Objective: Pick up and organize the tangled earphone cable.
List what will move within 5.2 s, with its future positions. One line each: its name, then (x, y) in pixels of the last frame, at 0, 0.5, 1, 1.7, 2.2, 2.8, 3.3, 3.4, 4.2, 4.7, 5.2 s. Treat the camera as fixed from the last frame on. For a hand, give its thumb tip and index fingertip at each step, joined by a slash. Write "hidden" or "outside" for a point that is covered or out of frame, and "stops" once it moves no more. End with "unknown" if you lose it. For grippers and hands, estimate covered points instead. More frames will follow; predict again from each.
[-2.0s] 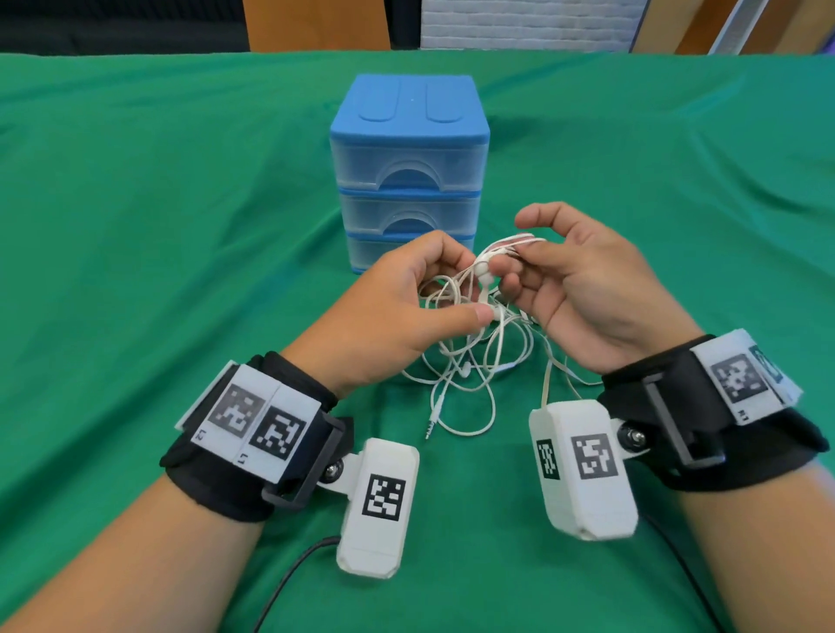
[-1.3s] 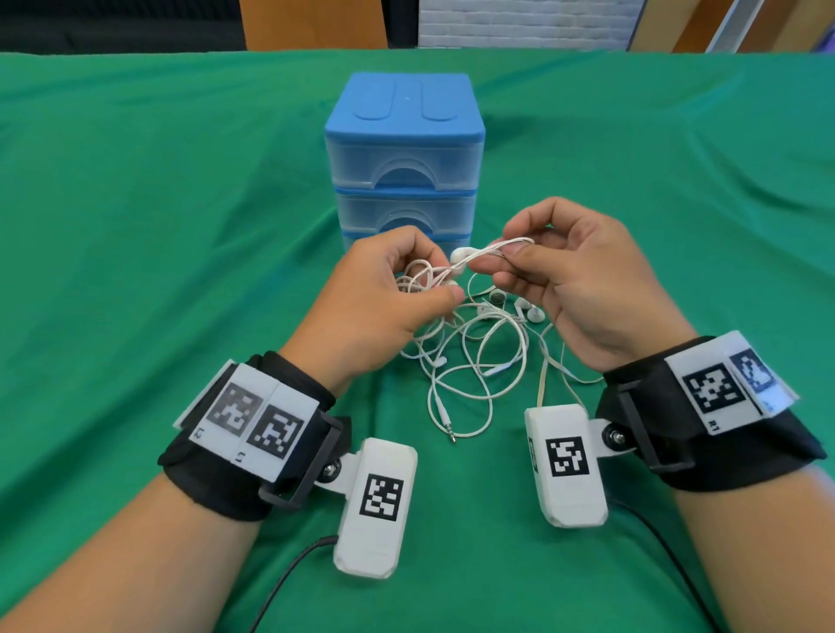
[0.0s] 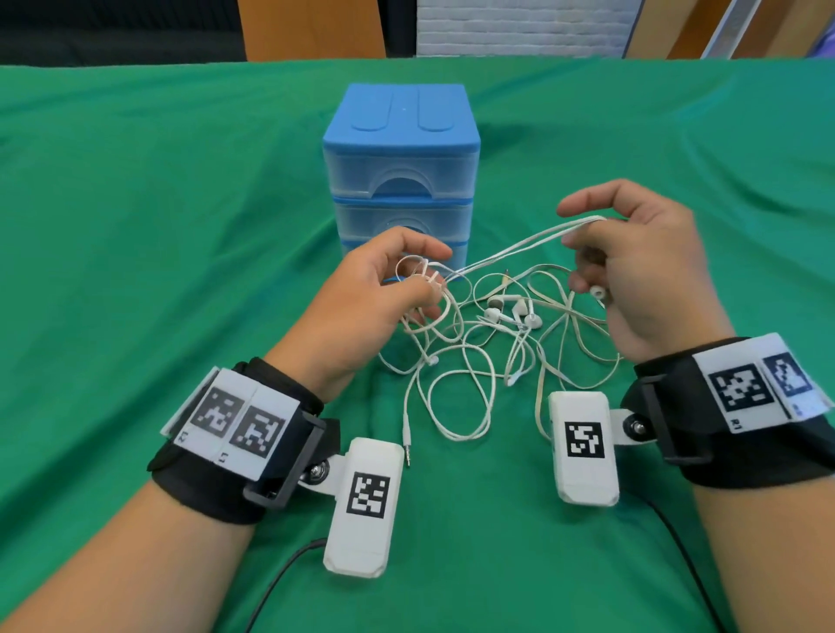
left hand: (437, 294)/(449, 259) (447, 284)/(441, 260) (446, 276)/(448, 274) (448, 272)/(441, 293) (446, 271)/(443, 287) (415, 266)/(413, 288) (421, 265)/(416, 292) (437, 268)/(424, 298) (445, 259)/(440, 287) (461, 273)/(471, 293) (417, 260)/(426, 282)
right hand: (571, 241)/(565, 216) (558, 245)/(547, 207) (474, 282)/(480, 270) (485, 263)/(493, 269) (441, 282)/(465, 304) (543, 244)/(535, 249) (543, 222)/(549, 238) (484, 261)/(488, 276) (468, 262)/(469, 295) (473, 269)/(470, 283) (535, 222)/(528, 234)

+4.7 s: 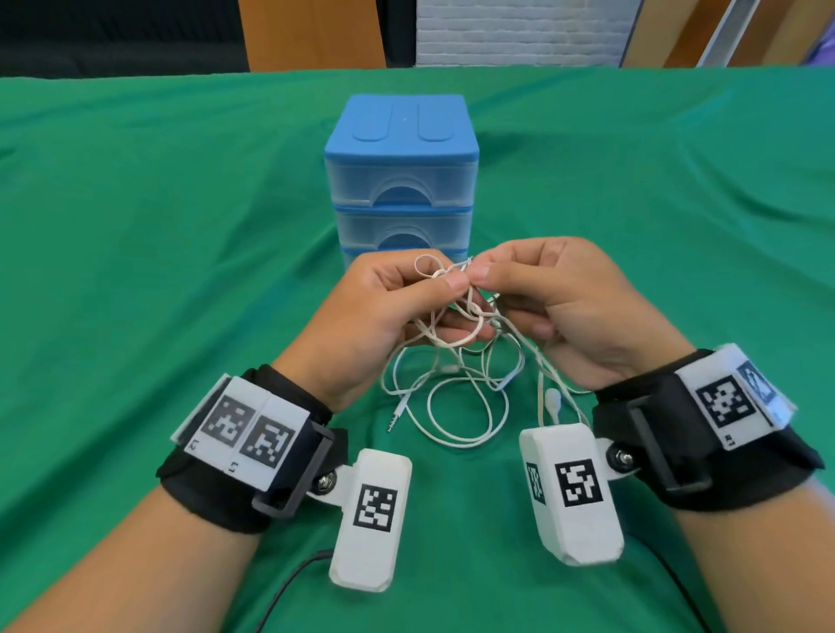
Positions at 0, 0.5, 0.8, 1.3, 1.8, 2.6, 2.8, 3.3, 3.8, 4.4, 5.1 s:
tangled white earphones: (457, 333) (446, 327) (451, 323) (446, 329) (436, 336) (451, 326) (448, 325) (441, 311) (442, 311) (459, 315) (452, 320)
left hand: (461, 280)/(470, 300) (418, 267)/(426, 289) (416, 285)/(414, 307) (419, 283)/(419, 314) (404, 289)/(407, 302) (447, 261)/(449, 269) (450, 268)/(448, 279) (438, 260)/(425, 287) (430, 267)/(442, 282) (451, 307)/(469, 273) (432, 264)/(449, 266)
right hand: (473, 276)/(470, 290) (533, 230)/(526, 242) (560, 217)/(572, 247) (498, 273)/(493, 278) (491, 331)/(533, 348) (465, 283)/(468, 274) (482, 264)/(487, 275) (534, 234)/(549, 254) (594, 175)/(615, 217) (585, 181)/(610, 211) (505, 241)/(537, 257)

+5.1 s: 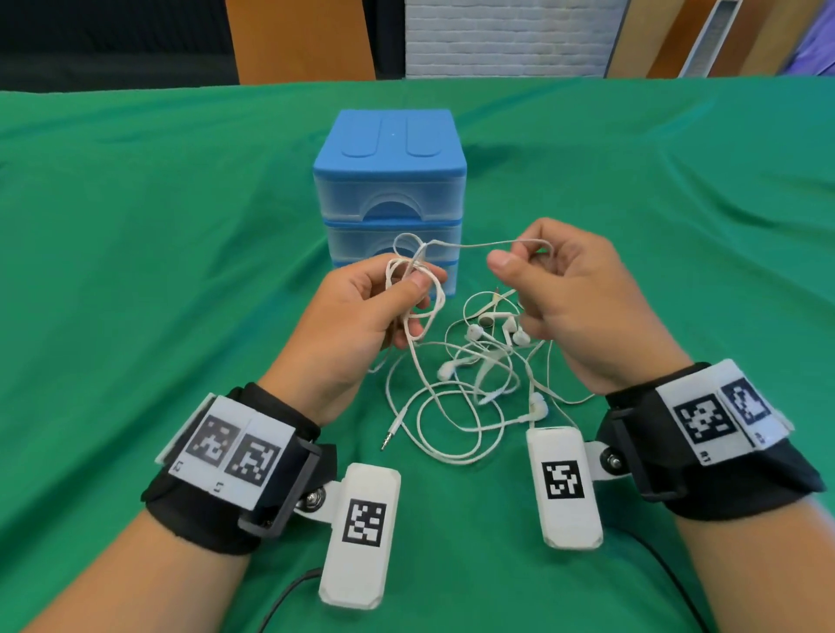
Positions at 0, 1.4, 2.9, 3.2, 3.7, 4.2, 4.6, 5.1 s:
tangled white earphones: (444, 333) (452, 342) (461, 352) (467, 346) (481, 354) (470, 353) (469, 341) (469, 336)
left hand: (423, 278)/(440, 280) (445, 289)/(451, 267) (449, 299)/(447, 279) (442, 286)/(440, 252) (476, 294)/(465, 289) (461, 298)/(448, 302) (400, 261)/(396, 263) (402, 256)/(427, 269)
right hand: (494, 254)/(526, 270) (476, 277)/(469, 287) (456, 309)/(457, 286) (471, 295)/(471, 284) (477, 287)/(481, 279) (467, 294)/(473, 283) (501, 290)/(506, 283) (504, 276)/(504, 264)

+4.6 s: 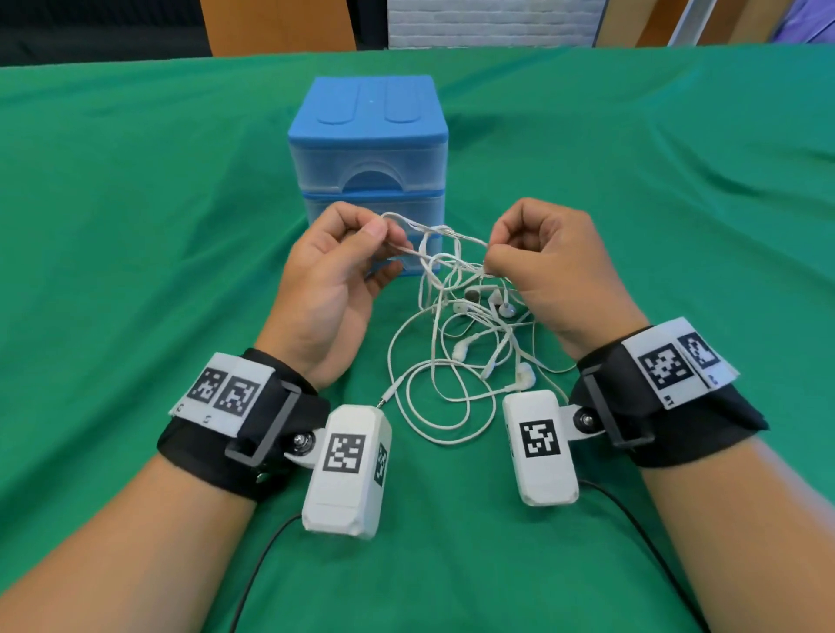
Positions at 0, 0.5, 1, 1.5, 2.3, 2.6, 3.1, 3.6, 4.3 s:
tangled white earphones: (454, 313) (454, 309) (454, 310) (456, 322) (452, 323) (452, 325) (442, 325) (442, 330) (465, 309)
left hand: (382, 232)/(377, 234) (383, 228)/(410, 241) (395, 222)/(372, 243) (439, 271)/(434, 261) (412, 239)/(403, 255) (435, 276)/(404, 246) (419, 253)/(417, 273) (415, 248)/(424, 271) (341, 241)/(368, 246)
right hand: (486, 261)/(490, 253) (488, 246)/(488, 234) (485, 249)/(483, 232) (461, 263)/(469, 244) (455, 259)/(450, 242) (447, 264)/(443, 229) (445, 299)/(436, 242) (449, 273)/(435, 242) (533, 216)/(520, 207)

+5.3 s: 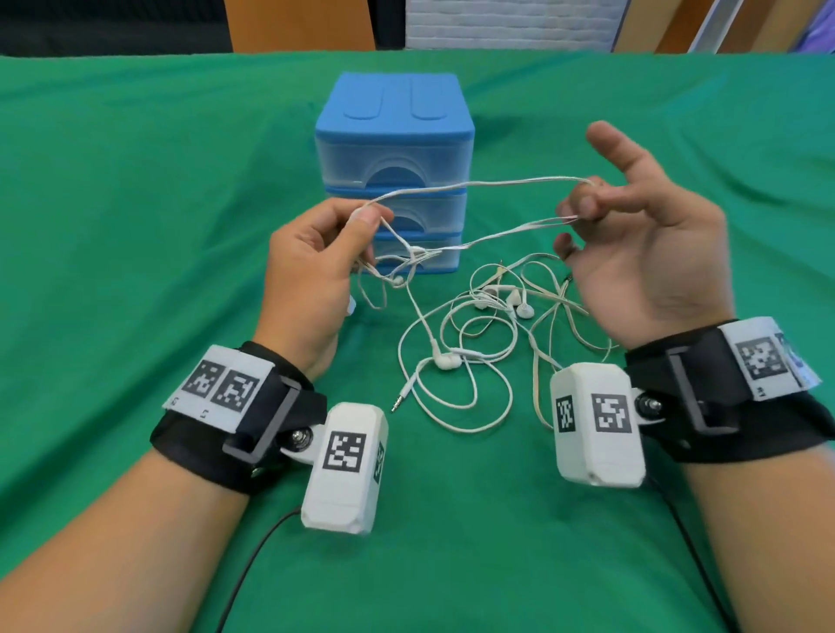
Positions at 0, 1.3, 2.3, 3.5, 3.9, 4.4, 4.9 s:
tangled white earphones: (433, 287) (438, 282) (464, 300) (461, 312) (466, 322) (460, 312) (462, 322)
left hand: (372, 211)/(389, 215) (347, 188)/(361, 205) (454, 268)/(447, 279) (456, 274)/(451, 282) (470, 299)/(451, 290) (445, 279)/(449, 263) (454, 279)/(453, 259)
right hand: (599, 199)/(586, 135) (469, 286)/(469, 283) (560, 184)/(564, 198) (470, 258)/(475, 261) (473, 269)/(476, 281) (531, 240)/(529, 262) (467, 280)/(466, 274)

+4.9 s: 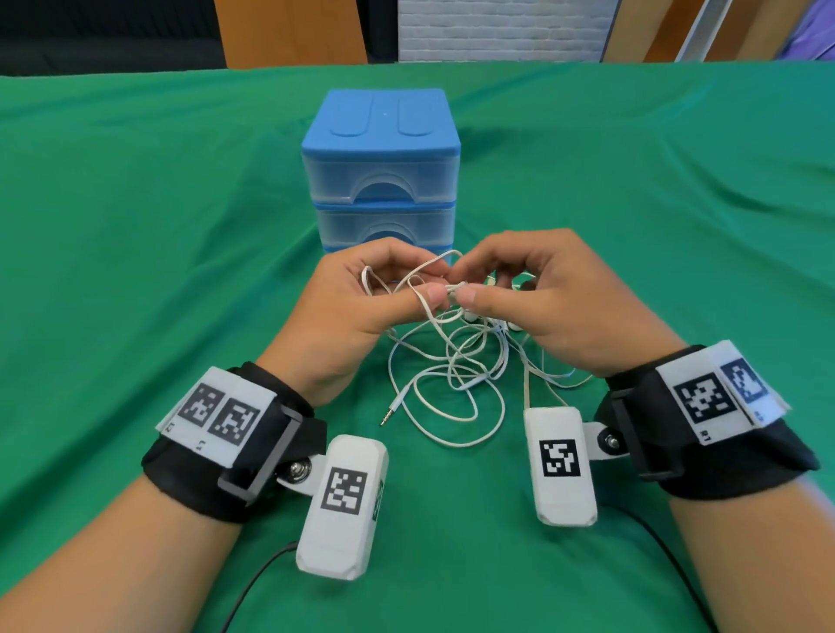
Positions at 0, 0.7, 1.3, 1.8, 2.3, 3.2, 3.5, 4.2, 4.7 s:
left hand: (442, 294)/(442, 273) (437, 288)/(429, 276) (428, 281)/(422, 269) (434, 281)/(429, 269) (440, 293)/(440, 282) (447, 304)/(444, 293) (430, 295)/(428, 287) (419, 283)/(424, 252) (410, 284)/(413, 266)
right hand: (455, 294)/(454, 288) (463, 277)/(471, 277) (465, 273)/(458, 253) (452, 296)/(468, 282) (443, 308)/(472, 271) (454, 294)/(462, 287) (509, 198)/(522, 197) (472, 248)/(466, 254) (483, 246)/(491, 249)

